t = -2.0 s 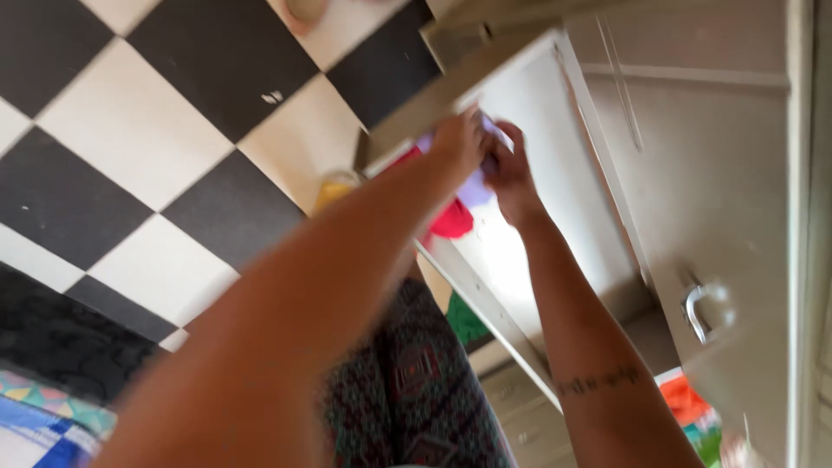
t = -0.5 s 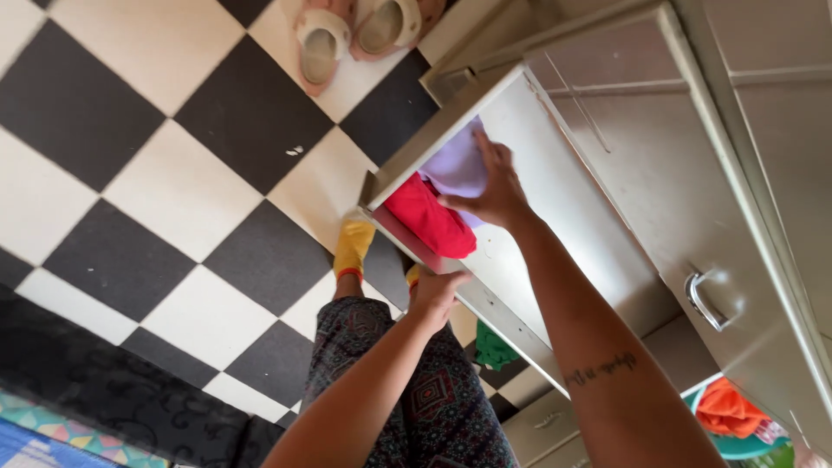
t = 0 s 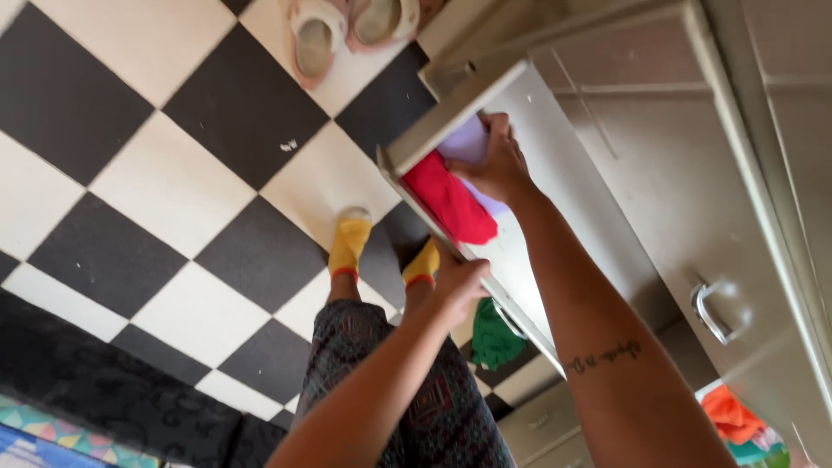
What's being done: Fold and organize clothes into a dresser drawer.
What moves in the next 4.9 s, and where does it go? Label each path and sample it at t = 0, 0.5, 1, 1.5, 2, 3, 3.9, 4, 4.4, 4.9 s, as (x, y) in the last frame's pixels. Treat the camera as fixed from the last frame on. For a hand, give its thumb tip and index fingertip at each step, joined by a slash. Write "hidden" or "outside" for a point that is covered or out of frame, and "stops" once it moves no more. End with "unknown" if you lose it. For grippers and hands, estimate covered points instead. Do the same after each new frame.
lavender folded garment: (468, 148) (494, 138) (501, 147) stops
green T-shirt: (495, 337) (495, 337) (495, 337) (495, 337) (495, 337) (522, 409) outside outside outside outside
wide dresser drawer: (546, 234) (560, 236) (562, 269) stops
left hand: (490, 269)/(433, 222) (515, 256)/(447, 220) (412, 239)/(397, 240) (555, 348)/(572, 320) (518, 441)/(544, 426) (492, 435)/(504, 412) outside outside outside outside
right hand: (451, 168)/(486, 118) (506, 132)/(533, 98) (576, 187)/(569, 173) (555, 349)/(586, 326) (515, 441)/(546, 431) (509, 456)/(507, 461) outside outside outside outside

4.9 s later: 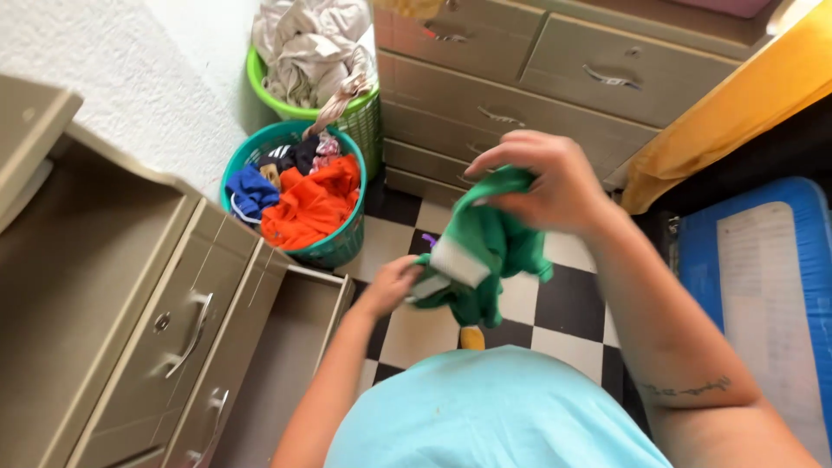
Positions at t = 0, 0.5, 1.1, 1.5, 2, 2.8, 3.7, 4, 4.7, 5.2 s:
green T-shirt: (484, 250) (478, 228) (458, 224) (453, 235) (451, 266) (431, 269) (450, 208) (452, 245) (452, 267) (454, 243)
left hand: (419, 269)/(425, 263) (343, 248)/(343, 223) (292, 228)/(298, 210) (285, 236)/(282, 234) (316, 267)/(292, 254) (265, 277)/(255, 272) (249, 245)/(264, 230) (255, 284)/(261, 287) (446, 240)/(449, 230) (469, 262)/(452, 242)
right hand: (491, 199)/(476, 172) (619, 173)/(602, 158) (610, 158)/(600, 149) (611, 184)/(617, 170) (604, 220)/(596, 217) (581, 199)/(575, 196) (634, 120)/(628, 130) (605, 181)/(599, 193) (464, 242)/(460, 235) (462, 271)/(450, 243)

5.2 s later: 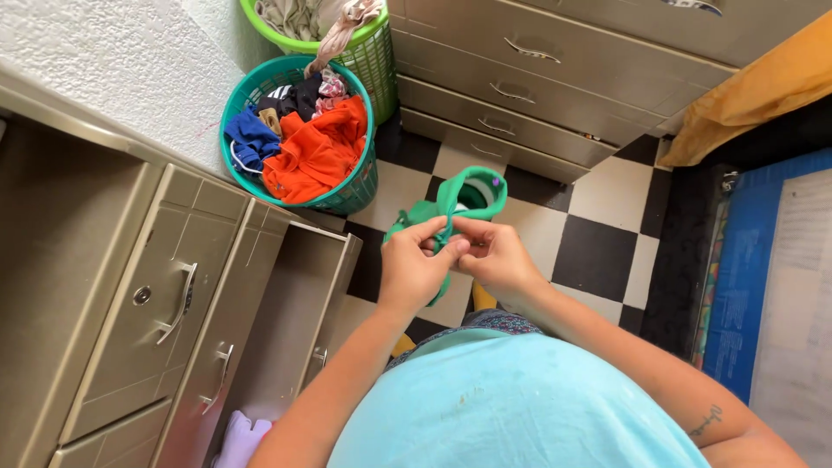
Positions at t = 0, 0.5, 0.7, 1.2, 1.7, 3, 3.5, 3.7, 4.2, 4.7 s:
green T-shirt: (449, 218) (431, 261) (426, 255) (419, 237) (426, 250) (461, 257) (473, 259) (464, 258) (418, 252) (424, 269)
left hand: (463, 245)/(445, 219) (408, 234)/(412, 228) (378, 237)/(384, 230) (351, 228)/(355, 222) (365, 234)/(376, 225) (407, 280)/(405, 266) (419, 248)/(425, 236) (370, 254)/(376, 249) (286, 243)/(282, 233) (344, 153)/(335, 136)
right hand: (453, 255)/(443, 220) (482, 235)/(495, 213) (503, 238)/(504, 216) (513, 237)/(498, 233) (503, 235)/(474, 188) (464, 248)/(452, 230) (473, 249)/(460, 232) (488, 242)/(478, 224) (455, 236)/(452, 213) (455, 301)/(461, 295)

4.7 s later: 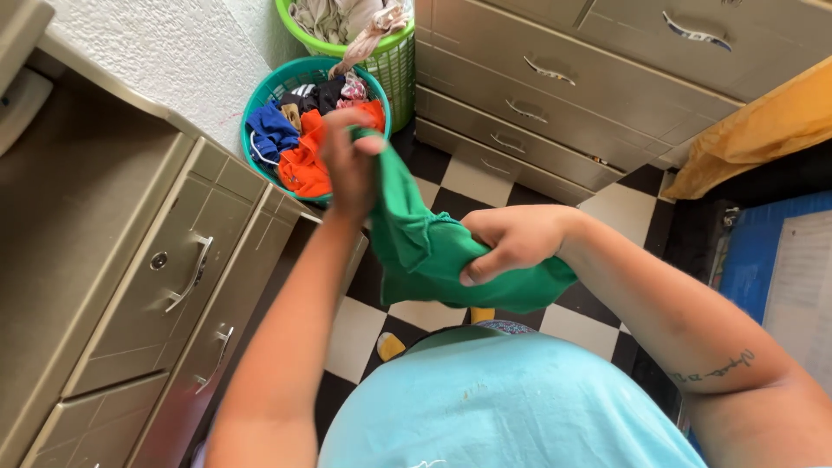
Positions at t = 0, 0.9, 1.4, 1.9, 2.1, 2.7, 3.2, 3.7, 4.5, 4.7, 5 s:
green T-shirt: (439, 254) (500, 231) (477, 208) (485, 220) (484, 243) (477, 297) (471, 290) (470, 196) (487, 217) (494, 194) (480, 215)
left hand: (374, 137)/(365, 123) (466, 233)/(471, 214) (397, 172)/(451, 180) (436, 228)/(400, 198) (438, 250)/(445, 230) (437, 319)/(445, 314) (427, 313)/(422, 281) (403, 193)/(385, 161) (423, 219)/(426, 195) (417, 183)/(432, 171) (460, 204)/(431, 161)
right hand: (468, 284)/(474, 281) (478, 231)/(453, 214) (528, 242)/(505, 204) (513, 213)/(506, 216) (514, 220)/(545, 179) (544, 307)/(523, 290) (520, 331)/(510, 278) (525, 170)/(528, 147) (564, 205)/(545, 192) (592, 186)/(560, 158) (533, 214)/(537, 177)

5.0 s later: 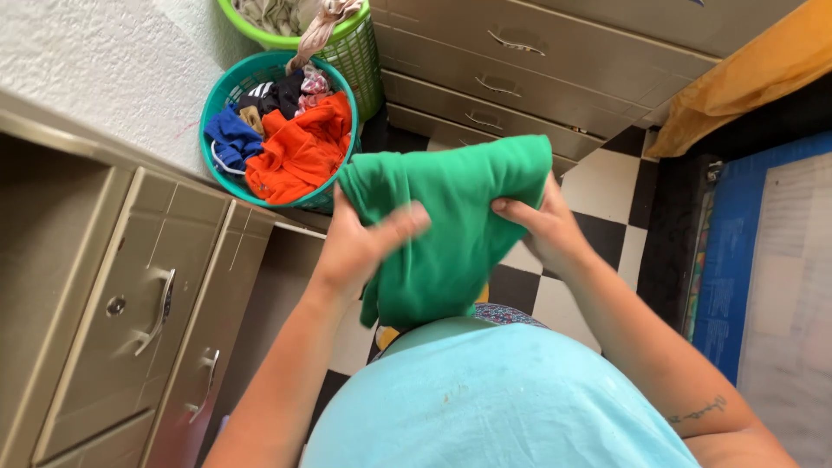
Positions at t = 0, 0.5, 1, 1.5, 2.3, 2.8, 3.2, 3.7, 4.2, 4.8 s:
green T-shirt: (445, 221) (409, 196) (425, 175) (457, 245) (447, 263) (399, 414) outside outside (233, 432) (208, 429)
wide dresser drawer: (269, 312) (269, 312) (269, 312) (269, 312) (269, 312) (269, 312) (269, 312) (269, 312) (269, 394) (271, 388)
left hand: (418, 217)/(384, 170) (363, 169)/(379, 161) (368, 159)/(393, 151) (395, 224)/(404, 214) (435, 285)/(447, 256) (415, 450)/(335, 432) outside outside (273, 463)/outside (286, 463)/outside
right hand: (501, 213)/(503, 170) (488, 225)/(486, 145) (465, 188)/(391, 224) (518, 159)/(456, 188) (467, 284)/(421, 210) (415, 385)/(376, 373) outside/(277, 462) outside (252, 416)/(218, 423) (216, 419)/(196, 415)

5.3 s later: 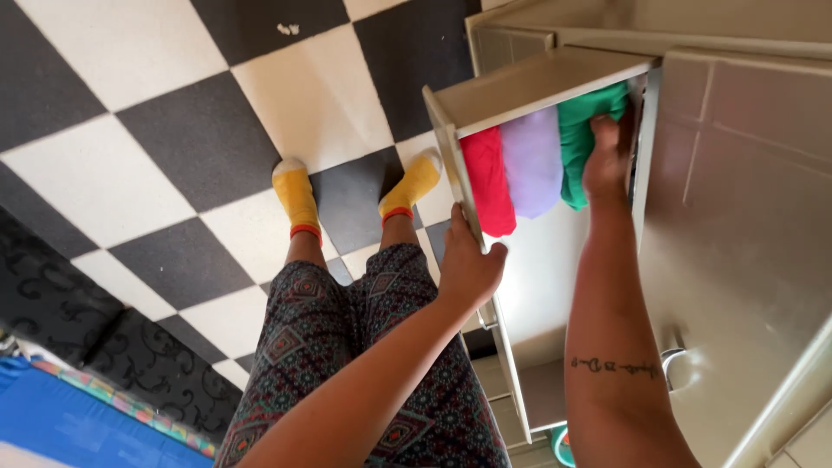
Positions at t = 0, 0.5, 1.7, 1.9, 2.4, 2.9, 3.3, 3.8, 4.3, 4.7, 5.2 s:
green T-shirt: (585, 137) (578, 141) (609, 188) (609, 188) (609, 188) (609, 188) hidden hidden hidden hidden hidden
wide dresser drawer: (546, 254) (549, 248) (533, 272) (533, 272) (533, 272) (532, 304) (569, 322) (724, 435) hidden hidden hidden
left hand: (498, 247)/(452, 202) (486, 220)/(445, 171) (446, 336)/(446, 281) (428, 320)/(441, 272) (460, 321)/(444, 301) (506, 272)/(488, 258) (539, 270)/(530, 256) (674, 366)/(688, 336) outside outside outside
right hand: (604, 118)/(606, 92) (592, 92)/(617, 56) (422, 460)/(432, 445) outside/(385, 457) (441, 434)/(442, 418) (513, 357)/(508, 342) (557, 375)/(549, 354) (680, 441)/(676, 417) unknown

